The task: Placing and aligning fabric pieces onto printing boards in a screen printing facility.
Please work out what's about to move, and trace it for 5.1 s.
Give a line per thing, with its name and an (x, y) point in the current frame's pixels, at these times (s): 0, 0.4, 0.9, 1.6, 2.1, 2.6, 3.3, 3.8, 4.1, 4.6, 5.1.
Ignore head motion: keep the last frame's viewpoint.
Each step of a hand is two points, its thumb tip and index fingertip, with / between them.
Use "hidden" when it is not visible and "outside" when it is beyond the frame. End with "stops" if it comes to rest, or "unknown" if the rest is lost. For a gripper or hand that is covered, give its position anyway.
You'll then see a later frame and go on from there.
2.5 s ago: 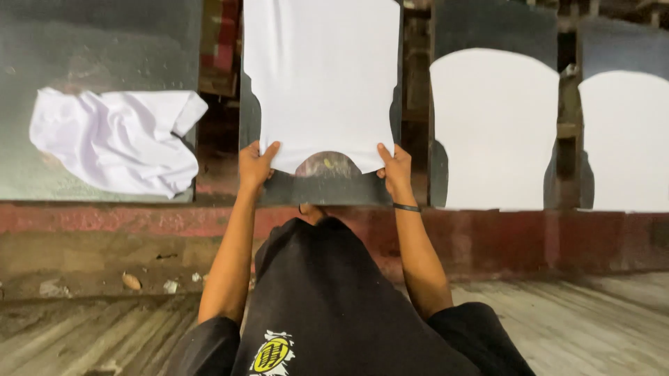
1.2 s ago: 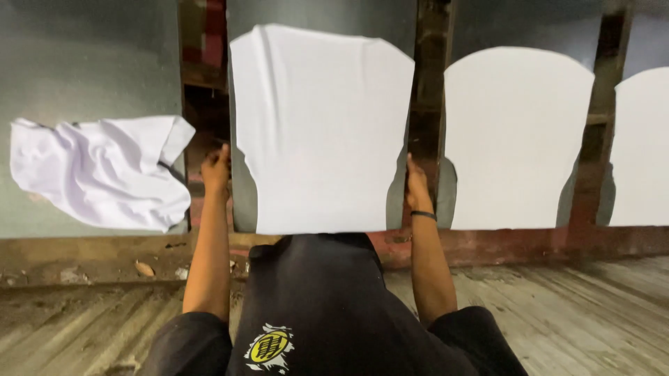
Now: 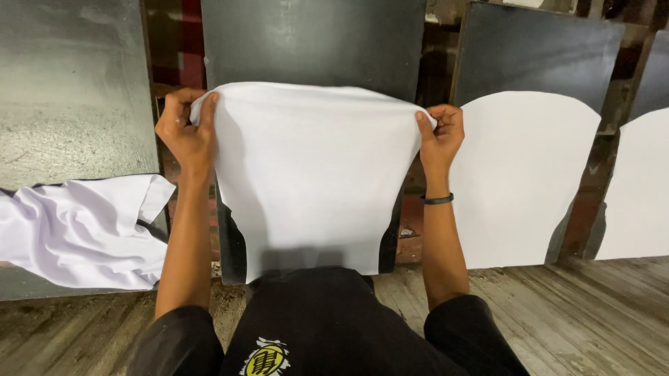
white fabric shirt panel: (311, 175) (314, 171) (315, 179) (323, 183) stops
white fabric shirt panel: (86, 230) (86, 230) (86, 230) (86, 230) (88, 227) outside outside outside outside outside outside
left hand: (214, 91)/(202, 96) (215, 78)/(207, 81) (275, 132)/(253, 96) (227, 306)/(238, 302) (118, 303)/(73, 291) outside outside outside outside outside outside
right hand: (419, 110)/(434, 111) (409, 97)/(423, 92) (357, 129)/(381, 92) (234, 340)/(229, 321) (129, 245)/(141, 226) outside/(5, 335) (74, 341)/(86, 335) (93, 354)/(93, 317) outside (39, 137)/(54, 143) (100, 248)/(110, 249)

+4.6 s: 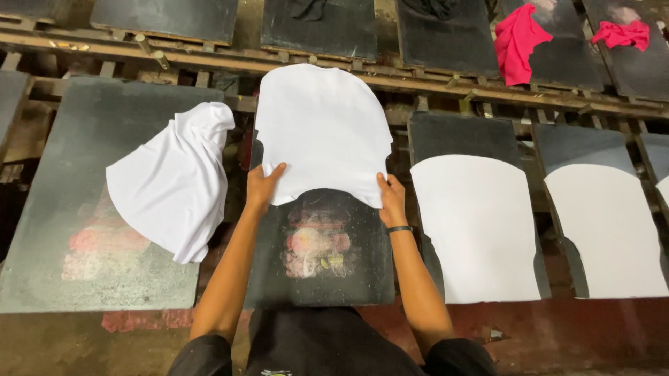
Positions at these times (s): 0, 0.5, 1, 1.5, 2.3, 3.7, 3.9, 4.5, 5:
white fabric shirt panel: (322, 134) (316, 193) (317, 242) (321, 237) (316, 215) (313, 217) (314, 217) (319, 219) (316, 223)
left hand: (287, 162)/(280, 166) (276, 252)/(270, 258) (269, 299)/(264, 307) (269, 315)/(262, 325) (267, 151)/(260, 155) (259, 163)/(246, 165) (253, 156)/(245, 160) (246, 240)/(253, 251) (213, 334)/(223, 343)
right hand: (378, 172)/(376, 178) (371, 253)/(373, 257) (376, 303)/(379, 308) (372, 313)/(376, 315) (372, 161)/(376, 163) (347, 163)/(355, 149) (315, 175)/(318, 157) (270, 228)/(272, 194) outside/(225, 364)

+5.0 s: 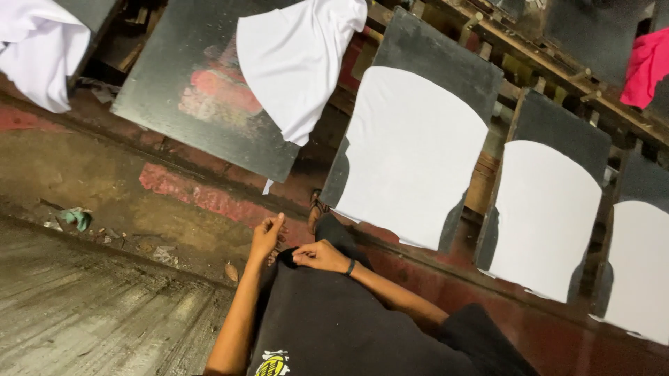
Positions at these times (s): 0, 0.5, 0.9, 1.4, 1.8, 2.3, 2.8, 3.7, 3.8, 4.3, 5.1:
white fabric shirt panel: (298, 61) (297, 45) (294, 59) (188, 100) (178, 146) (238, 16) outside (239, 58) (235, 65) (236, 97) (245, 80)
left hand: (284, 212)/(285, 224) (268, 143)/(261, 129) (266, 56)/(268, 46) outside (82, 167)/(111, 178) outside outside (162, 92)/(158, 101) (156, 99)/(150, 108) (145, 128)/(138, 136) outside
right hand: (296, 254)/(291, 240) (285, 123)/(288, 123) (284, 85)/(282, 86) (329, 122)/(312, 118) (245, 209)/(210, 196) (306, 16)/outside outside (255, 130)/(255, 136) (250, 138)/(251, 144) (250, 166)/(252, 173) (327, 48)/(340, 50)

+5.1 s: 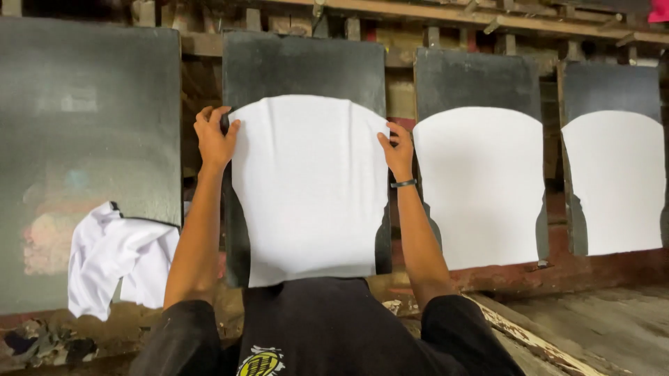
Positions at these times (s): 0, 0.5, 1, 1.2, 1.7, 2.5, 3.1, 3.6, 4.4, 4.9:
white fabric shirt panel: (310, 188) (310, 176) (306, 176) (306, 174) (308, 175) (315, 187) stops
white fabric shirt panel: (120, 259) (120, 259) (120, 259) (120, 259) (120, 259) (120, 259) (120, 259) (123, 261) (21, 295) outside
left hand: (237, 126)/(229, 115) (234, 105)/(229, 110) (221, 103)/(218, 108) (221, 103)/(219, 106) (303, 154)/(297, 131) (231, 266)/(236, 278) (202, 324)/(200, 322) (125, 319)/(125, 314) outside outside
right hand: (380, 133)/(389, 126) (403, 113)/(404, 118) (384, 107)/(386, 114) (387, 107)/(390, 114) (328, 161)/(336, 132) (271, 314)/(259, 276) (250, 328)/(253, 306) (129, 335)/(154, 312) (148, 342)/(143, 339) (197, 358)/(185, 344)

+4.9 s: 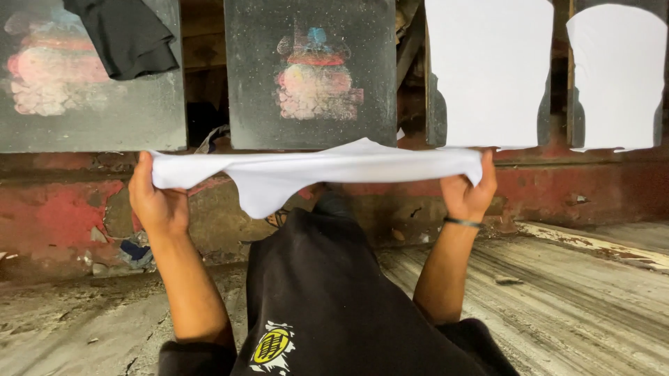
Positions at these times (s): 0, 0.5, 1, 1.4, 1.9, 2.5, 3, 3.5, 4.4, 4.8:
white fabric shirt panel: (314, 170) (329, 91) (348, 113) (349, 111) (367, 25) outside outside (317, 77) (309, 68) (313, 51)
left hand: (146, 155)/(159, 157) (280, 195)/(291, 204) (347, 170)/(345, 174) (335, 154)/(332, 165) outside outside (272, 80)/(270, 92) (269, 137)/(266, 148) (232, 109)/(232, 116) outside
right hand: (485, 155)/(471, 147) (443, 92)/(411, 83) (358, 181)/(346, 195) (389, 173)/(387, 179) (482, 22)/(454, 3) outside (368, 75)/(368, 80) (370, 133)/(371, 140) (383, 136)/(382, 137) outside

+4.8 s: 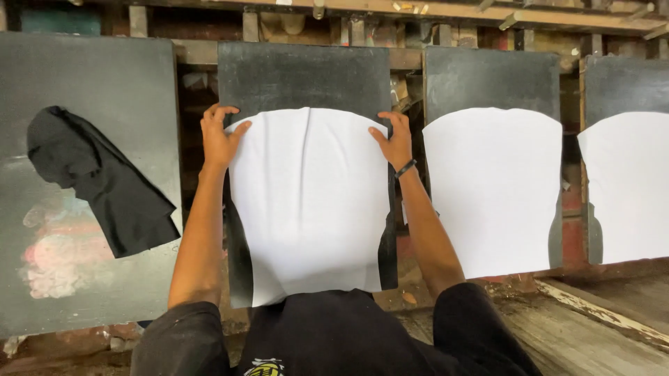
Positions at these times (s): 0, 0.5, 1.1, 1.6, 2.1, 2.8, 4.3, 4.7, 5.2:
white fabric shirt panel: (310, 201) (306, 186) (306, 178) (308, 177) (310, 207) stops
black fabric shirt panel: (101, 181) (101, 181) (101, 181) (101, 181) (101, 181) (101, 181) (80, 313) (80, 312) outside
left hand: (248, 127)/(238, 118) (218, 122)/(208, 131) (227, 117)/(218, 126) (311, 207)/(299, 182) (219, 219)/(219, 219) (189, 349)/(196, 345) outside outside outside
right hand: (370, 129)/(379, 120) (397, 125)/(405, 124) (385, 115)/(392, 119) (315, 221)/(327, 191) (347, 194)/(375, 173) (198, 302)/(194, 289) (184, 295)/(175, 275) outside/(155, 355) outside

